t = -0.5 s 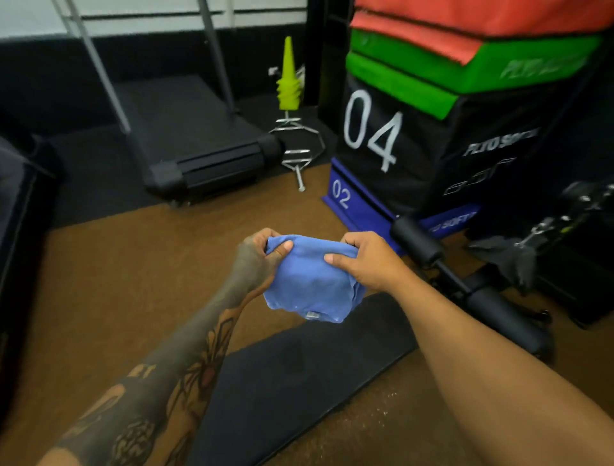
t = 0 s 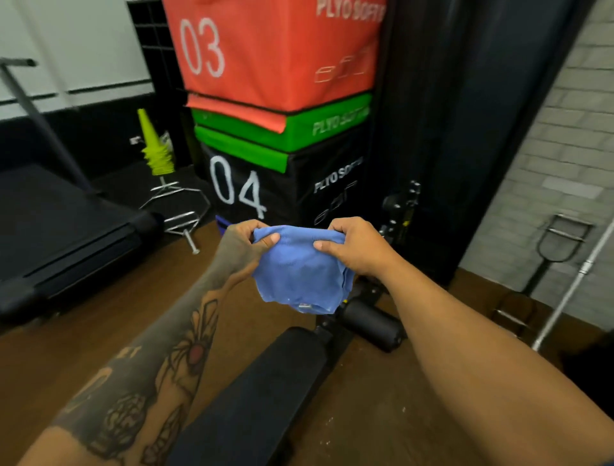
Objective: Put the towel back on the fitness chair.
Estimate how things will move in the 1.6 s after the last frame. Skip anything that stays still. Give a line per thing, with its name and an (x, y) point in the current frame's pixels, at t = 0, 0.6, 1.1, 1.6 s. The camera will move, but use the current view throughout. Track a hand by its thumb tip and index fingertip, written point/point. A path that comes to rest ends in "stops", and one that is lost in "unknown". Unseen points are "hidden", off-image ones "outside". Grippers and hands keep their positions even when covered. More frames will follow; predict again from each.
folded blue towel: (301, 270) (378, 261) (374, 317) (374, 322)
left hand: (279, 232)/(276, 236) (366, 230)/(364, 232) (368, 296)/(366, 298) (370, 295)/(365, 288)
right hand: (323, 242)/(337, 246) (400, 251)/(412, 257) (394, 316)/(398, 319) (396, 308)/(404, 308)

